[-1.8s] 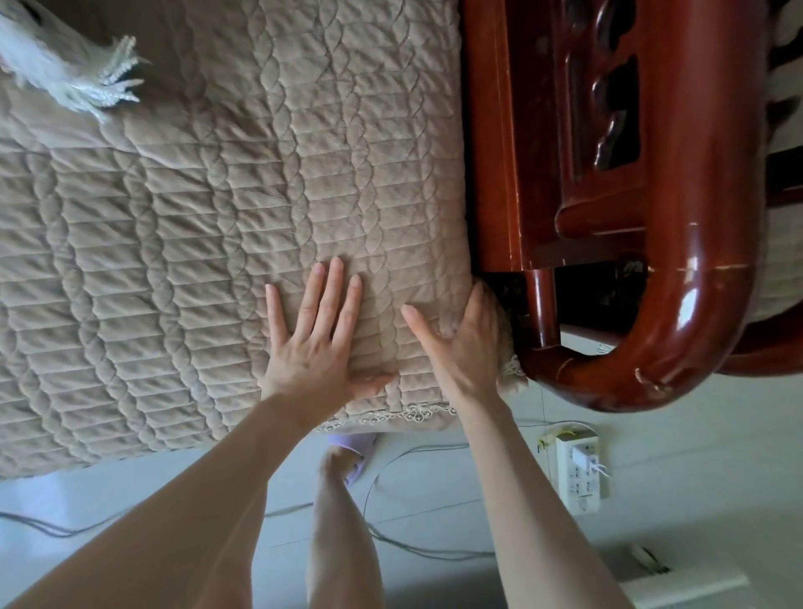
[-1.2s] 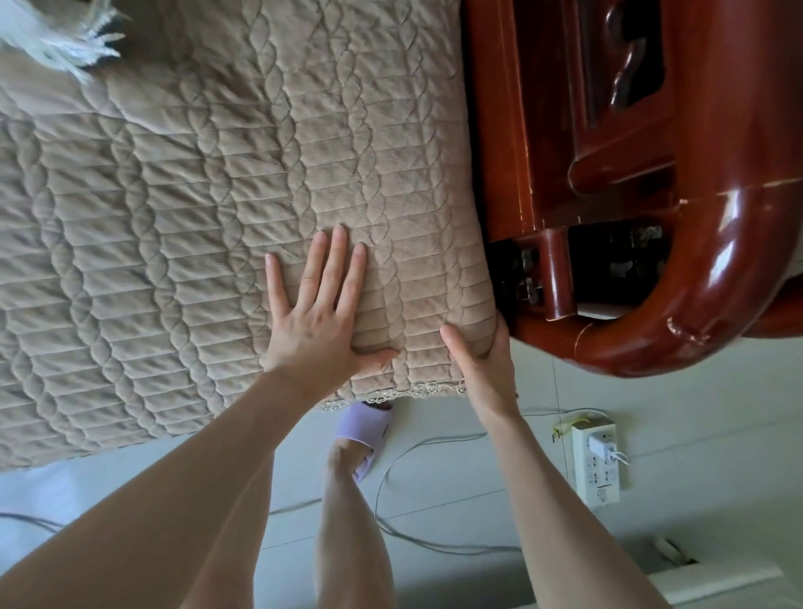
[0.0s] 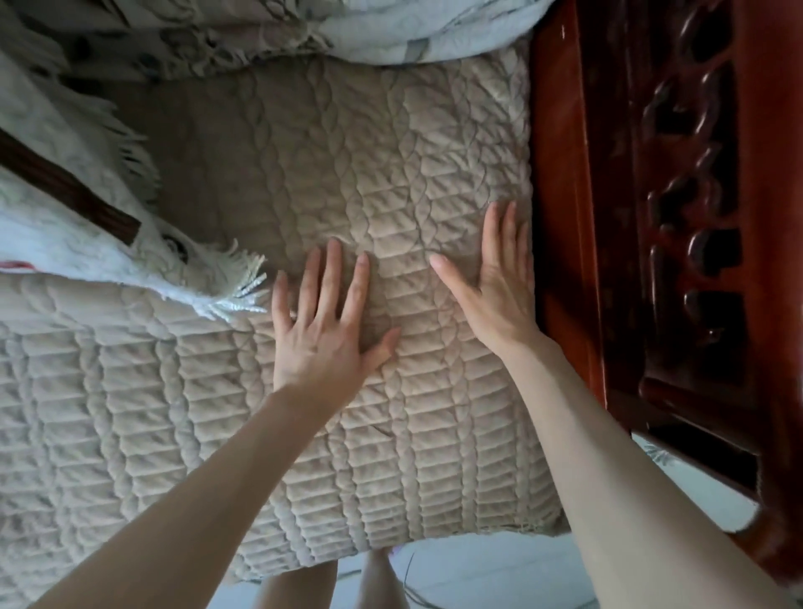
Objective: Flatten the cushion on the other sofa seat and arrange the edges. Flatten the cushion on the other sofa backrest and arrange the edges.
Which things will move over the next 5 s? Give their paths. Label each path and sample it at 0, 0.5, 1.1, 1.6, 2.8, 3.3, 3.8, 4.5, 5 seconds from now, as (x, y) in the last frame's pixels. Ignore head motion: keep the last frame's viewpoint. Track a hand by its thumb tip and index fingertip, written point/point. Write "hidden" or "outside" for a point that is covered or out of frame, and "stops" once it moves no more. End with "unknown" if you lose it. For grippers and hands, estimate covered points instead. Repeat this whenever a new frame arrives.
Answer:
beige quilted seat cover: (245, 339) (273, 310) (310, 319) (289, 322) (266, 341) stops
white fringed cover with fan pattern: (69, 207) (69, 207) (69, 207) (69, 207) (69, 207) hidden hidden hidden outside
left hand: (398, 328)/(357, 256) (421, 282)/(373, 190) (435, 218)/(369, 100) (434, 229)/(363, 140) unknown
right hand: (436, 252)/(498, 196) (432, 177)/(511, 118) (418, 115)/(512, 46) (446, 151)/(515, 110) unknown

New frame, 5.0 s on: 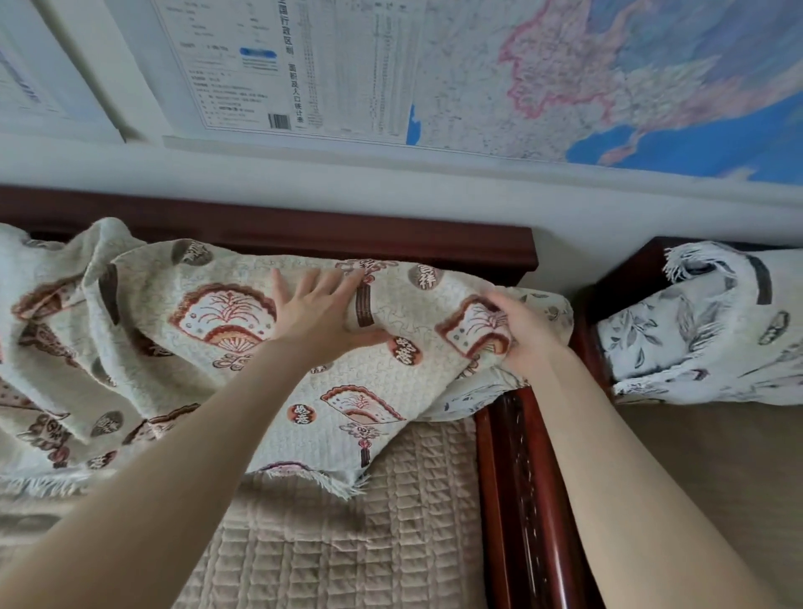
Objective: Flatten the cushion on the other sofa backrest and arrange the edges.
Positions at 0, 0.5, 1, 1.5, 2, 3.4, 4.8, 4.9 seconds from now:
white fringed cover with fan pattern: (238, 358) (258, 362) (277, 360) (283, 344) (270, 358) (218, 355) (53, 352) (45, 350)
left hand: (395, 330)/(363, 258) (459, 330)/(434, 261) (489, 315)/(468, 263) (471, 284)/(457, 248) (427, 338)/(415, 270) outside outside outside
right hand: (476, 289)/(470, 300) (553, 277)/(556, 285) (578, 273)/(576, 280) (535, 365)/(536, 355) (531, 392)/(557, 364) outside/(45, 249) outside outside

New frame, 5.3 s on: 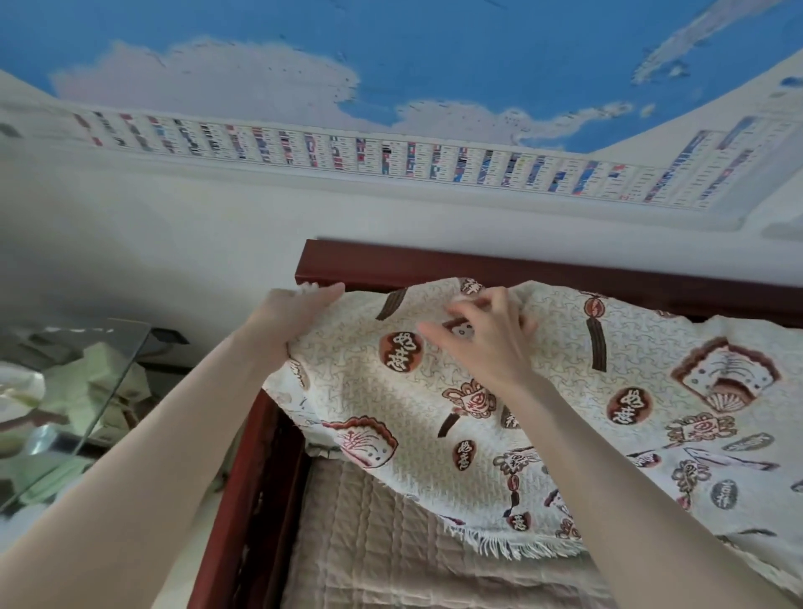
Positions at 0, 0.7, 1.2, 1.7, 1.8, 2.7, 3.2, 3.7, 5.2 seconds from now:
white fringed cover with fan pattern: (615, 427) (573, 421) (564, 420) (573, 432) (582, 434) (605, 410) (572, 407) (491, 396) (447, 426)
left hand: (341, 285)/(330, 304) (250, 257)/(260, 270) (282, 319)/(267, 329) (268, 373)/(233, 373) (280, 382)/(215, 361) (461, 286)/(459, 290) (456, 447)/(438, 400) (422, 477)/(408, 438) (352, 481)/(365, 486)
right hand: (419, 324)/(442, 304) (389, 301)/(391, 319) (401, 316)/(413, 297) (424, 335)/(434, 308) (441, 352)/(465, 306) (615, 314)/(601, 318) (529, 439)/(547, 392) (462, 479)/(470, 440) (370, 508)/(368, 485)

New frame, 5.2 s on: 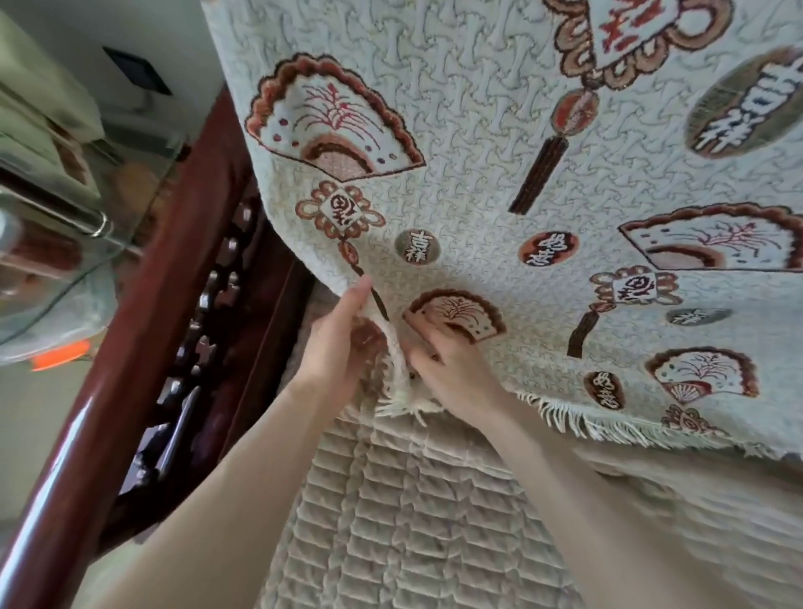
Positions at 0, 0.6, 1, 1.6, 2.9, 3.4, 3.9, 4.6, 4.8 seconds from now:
white fringed cover with fan pattern: (565, 220) (546, 218) (536, 218) (525, 227) (487, 217) (477, 200) (474, 197) (466, 191) (462, 187)
left hand: (375, 281)/(395, 296) (345, 356)/(310, 308) (384, 307)/(373, 268) (411, 303)/(404, 268) (378, 254)/(322, 241) (365, 203)/(321, 209) (343, 184)/(316, 182) (334, 182)/(312, 173) (336, 179)/(292, 167)
right hand: (398, 330)/(399, 301) (392, 342)/(400, 305) (451, 321)/(469, 281) (462, 311)/(486, 274) (411, 294)/(429, 255) (398, 287)/(417, 248) (374, 286)/(388, 246) (379, 282)/(403, 243) (370, 294)/(393, 251)

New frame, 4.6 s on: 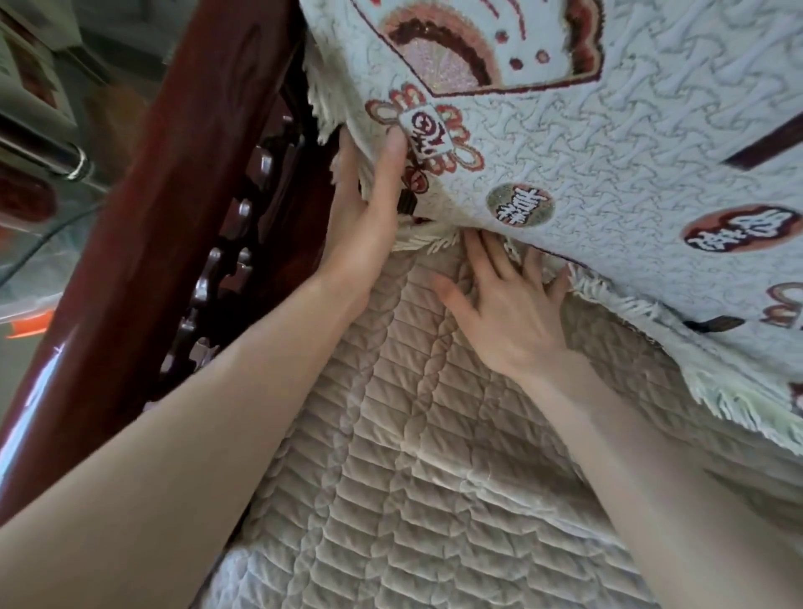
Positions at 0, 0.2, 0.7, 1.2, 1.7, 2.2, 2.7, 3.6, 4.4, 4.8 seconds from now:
white fringed cover with fan pattern: (596, 151) (600, 143) (608, 146) (615, 142) (612, 149) (607, 144) (599, 150) (603, 150) (601, 160) (595, 148)
left hand: (403, 121)/(361, 108) (410, 116)/(337, 94) (432, 71)/(337, 51) (436, 185)/(382, 158) (462, 188)/(392, 168) (482, 163)/(422, 173) (479, 140)/(449, 151) (465, 273)/(457, 225) (453, 232)/(441, 189) (454, 230)/(443, 183)
right hand: (441, 271)/(473, 218) (432, 290)/(462, 228) (429, 281)/(455, 215) (465, 297)/(490, 237) (488, 306)/(521, 247) (501, 312)/(531, 250) (480, 285)/(519, 232) (486, 293)/(512, 232) (487, 277)/(515, 223) (475, 287)/(511, 229)

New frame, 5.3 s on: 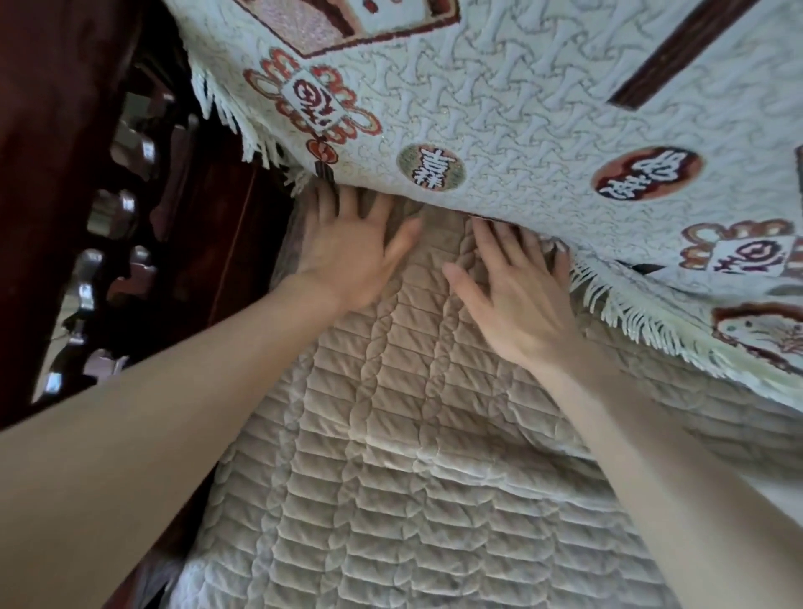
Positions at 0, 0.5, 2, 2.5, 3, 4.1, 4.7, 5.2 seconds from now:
beige quilted seat cover: (489, 465) (489, 465) (489, 465) (489, 465) (489, 465) (494, 449) (486, 437) (484, 434)
white fringed cover with fan pattern: (527, 119) (554, 127) (650, 159) (651, 157) (644, 156) (575, 145) stops
left hand: (417, 223)/(391, 177) (494, 292)/(485, 234) (647, 292)/(621, 229) (681, 303)/(664, 238) (675, 305)/(655, 236) (531, 281)/(502, 233) (511, 249)/(498, 237) (468, 251)/(449, 203)
right hand: (451, 263)/(480, 206) (536, 320)/(565, 257) (680, 299)/(696, 249) (727, 295)/(724, 268) (727, 290)/(719, 274) (626, 319)/(639, 290) (626, 289)/(626, 267) (543, 265)/(566, 220)

